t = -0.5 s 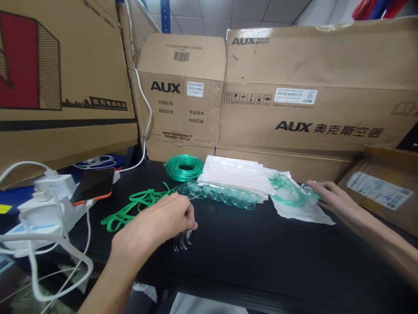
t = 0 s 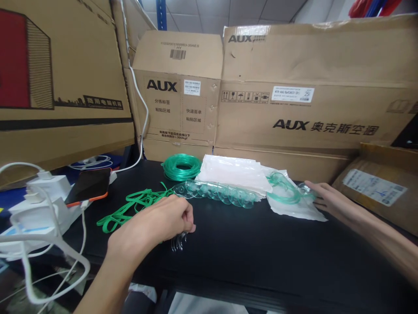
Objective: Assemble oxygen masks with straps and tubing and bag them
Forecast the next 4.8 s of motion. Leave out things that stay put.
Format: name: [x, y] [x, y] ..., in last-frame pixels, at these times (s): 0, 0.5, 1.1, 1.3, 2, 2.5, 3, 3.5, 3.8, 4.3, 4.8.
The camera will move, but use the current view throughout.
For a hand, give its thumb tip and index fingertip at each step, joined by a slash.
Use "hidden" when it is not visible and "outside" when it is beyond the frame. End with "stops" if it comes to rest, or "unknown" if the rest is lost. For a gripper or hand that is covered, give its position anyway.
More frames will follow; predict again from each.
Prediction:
clear green oxygen mask: [307, 192] [317, 190] [242, 238] [241, 237] [244, 234] [244, 233] [257, 203] [258, 201] [260, 202] stops
metal nose clip: hidden hidden [213, 236] [218, 238] [230, 231] [233, 230] [247, 191] [253, 187] [258, 192] [261, 194] [260, 194]
left hand: [185, 226]/[188, 231] [193, 221]/[195, 227] [208, 240]/[216, 234] [214, 235]/[216, 237] [225, 225]/[226, 235] [235, 226]/[233, 224] [248, 192]/[240, 204] [254, 189]/[250, 202] [254, 194]/[252, 203] [255, 196]/[262, 193] [253, 197]/[255, 193]
right hand: [307, 179]/[307, 190] [316, 180]/[318, 180] [247, 251]/[242, 222] [245, 246]/[239, 224] [242, 236]/[234, 219] [244, 234]/[236, 220] [254, 211]/[253, 191] [266, 197]/[267, 188] [265, 202]/[260, 196] [262, 208]/[264, 197] [259, 205]/[261, 199]

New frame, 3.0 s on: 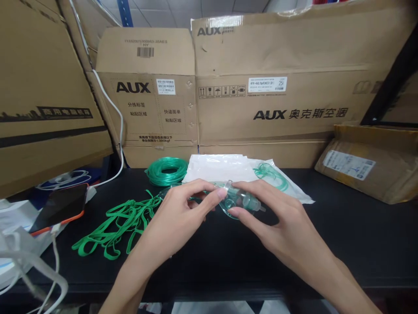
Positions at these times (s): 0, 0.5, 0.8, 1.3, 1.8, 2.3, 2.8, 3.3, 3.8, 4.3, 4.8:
clear green oxygen mask: [236, 200] [235, 198] [237, 199] [242, 198] [241, 198] [241, 198] [241, 196] [239, 201] [241, 204] [242, 207] [239, 208]
metal nose clip: [227, 188] [229, 184] [235, 189] [239, 190] [238, 191] [236, 193] [240, 191] [239, 196] [241, 198] [241, 202] [240, 205]
left hand: [226, 191]/[222, 203] [230, 187]/[229, 200] [231, 192]/[232, 200] [233, 193]/[239, 189] [231, 195]/[234, 190] [231, 193]/[233, 198] [235, 193]/[235, 193] [235, 200]/[233, 198] [229, 196]/[232, 201] [229, 196]/[233, 201] [230, 197]/[234, 205]
right hand: [234, 209]/[231, 189] [242, 193]/[243, 184] [241, 199]/[238, 193] [240, 204]/[241, 193] [238, 202]/[238, 196] [237, 199]/[240, 199] [242, 201]/[239, 195] [240, 195]/[240, 202] [252, 190]/[250, 199] [255, 196]/[249, 203] [250, 194]/[242, 202]

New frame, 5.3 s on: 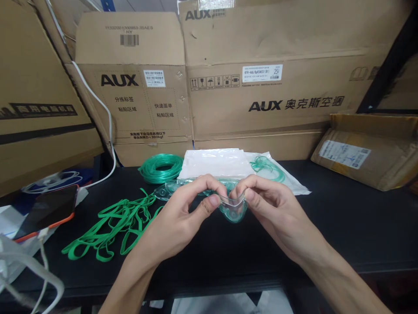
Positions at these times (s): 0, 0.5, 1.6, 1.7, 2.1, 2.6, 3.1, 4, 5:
clear green oxygen mask: [233, 205] [233, 203] [232, 210] [233, 206] [236, 222] [231, 226] [235, 224] [256, 218] [255, 218]
metal nose clip: [233, 203] [233, 196] [231, 202] [228, 194] [226, 218] [221, 223] [226, 221] [247, 216] [246, 217]
green elastic strap: hidden hidden hidden hidden hidden [160, 206] [173, 142] [231, 212] [226, 212]
left hand: [224, 195]/[226, 204] [228, 202]/[233, 195] [234, 203]/[229, 206] [231, 195]/[228, 201] [184, 195]/[183, 205] [156, 207]/[157, 212] [188, 112]/[181, 119] [226, 217]/[226, 221] [226, 223]/[223, 220]
right hand: [241, 191]/[236, 204] [243, 185]/[239, 197] [230, 204]/[233, 208] [231, 193]/[230, 185] [232, 229]/[225, 209] [230, 237]/[221, 216] [235, 233]/[225, 214] [257, 227]/[246, 206] [245, 211]/[245, 219]

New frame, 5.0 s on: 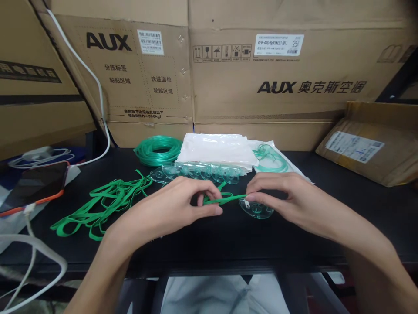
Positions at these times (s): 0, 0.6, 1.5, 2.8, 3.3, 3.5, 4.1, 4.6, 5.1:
clear green oxygen mask: [257, 206] [256, 199] [246, 172] [247, 174] [242, 173] [241, 176] [238, 186] [238, 193] [241, 187]
metal nose clip: [247, 204] [245, 196] [243, 161] [245, 162] hidden hidden hidden hidden hidden
green elastic strap: [225, 198] [233, 193] [236, 199] [236, 199] [236, 198] [237, 198] [229, 199] [236, 193] [231, 208]
left hand: [225, 209]/[222, 206] [231, 191]/[233, 200] [233, 187]/[234, 193] [234, 184]/[239, 187] [237, 181]/[241, 193] [241, 184]/[240, 197] [231, 185]/[234, 202] [235, 186]/[234, 207] [240, 182]/[237, 202]
right hand: [247, 197]/[246, 206] [254, 202]/[248, 187] [246, 179]/[243, 167] [242, 185]/[246, 169] [243, 186]/[237, 178] [245, 179]/[242, 186] [247, 186]/[235, 192] [272, 167]/[266, 175] [235, 203]/[229, 172]

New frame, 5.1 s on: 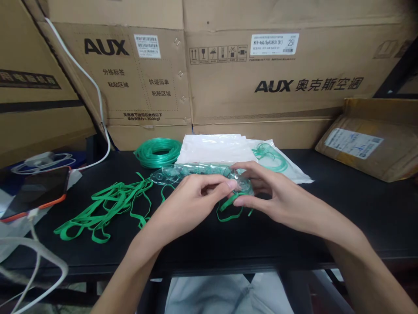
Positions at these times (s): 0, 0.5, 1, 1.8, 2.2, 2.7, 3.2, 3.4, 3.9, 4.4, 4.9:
clear green oxygen mask: [240, 186] [245, 186] [243, 181] [241, 180] [240, 180] [242, 197] [248, 199] [235, 200] [228, 197] [223, 195] [229, 189]
metal nose clip: hidden hidden hidden hidden hidden [252, 206] [259, 207] [239, 211] [231, 206] [227, 205] hidden
green elastic strap: [230, 207] [227, 207] [232, 204] [231, 203] [228, 198] [225, 201] [228, 182] [226, 182] [227, 180] [232, 176] [228, 170]
left hand: [238, 181]/[236, 201] [200, 181]/[196, 185] [212, 183]/[217, 184] [226, 178]/[226, 187] [227, 180]/[232, 175] [232, 182]/[237, 177] [241, 186]/[240, 173] [249, 189]/[243, 176] [236, 185]/[234, 180] [229, 186]/[227, 180] [233, 176]/[228, 173]
right hand: [234, 202]/[227, 172] [243, 208]/[233, 178] [242, 201]/[241, 178] [239, 201]/[245, 176] [235, 202]/[247, 173] [237, 182]/[229, 180] [242, 177]/[240, 182] [241, 179]/[238, 184] [253, 171]/[253, 178] [264, 167]/[263, 172] [235, 174]/[232, 172]

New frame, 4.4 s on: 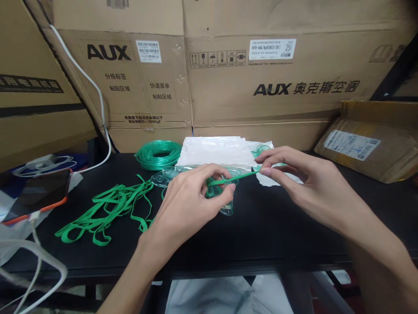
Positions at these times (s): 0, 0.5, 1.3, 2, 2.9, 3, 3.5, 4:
clear green oxygen mask: [223, 197] [229, 192] [266, 159] [259, 200] [259, 202] [259, 202] [266, 204] [315, 212]
green elastic strap: [232, 179] [227, 172] [225, 180] [225, 208] [223, 212] [223, 213] [230, 214] [276, 219]
small coil of green tubing: hidden hidden hidden [158, 147] [143, 134] [142, 133] [121, 99] [222, 215]
left hand: [229, 188]/[227, 182] [232, 178]/[228, 175] [210, 194]/[206, 185] [164, 149]/[162, 151] [144, 128]/[145, 132] [145, 126]/[147, 131] [109, 64]/[129, 92] [240, 249]/[227, 241]
right hand: [263, 169]/[262, 175] [235, 177]/[231, 174] [268, 165]/[266, 152] [253, 212]/[243, 196] [253, 211]/[243, 196] [254, 212]/[243, 196] [263, 215]/[251, 198] [308, 222]/[292, 203]

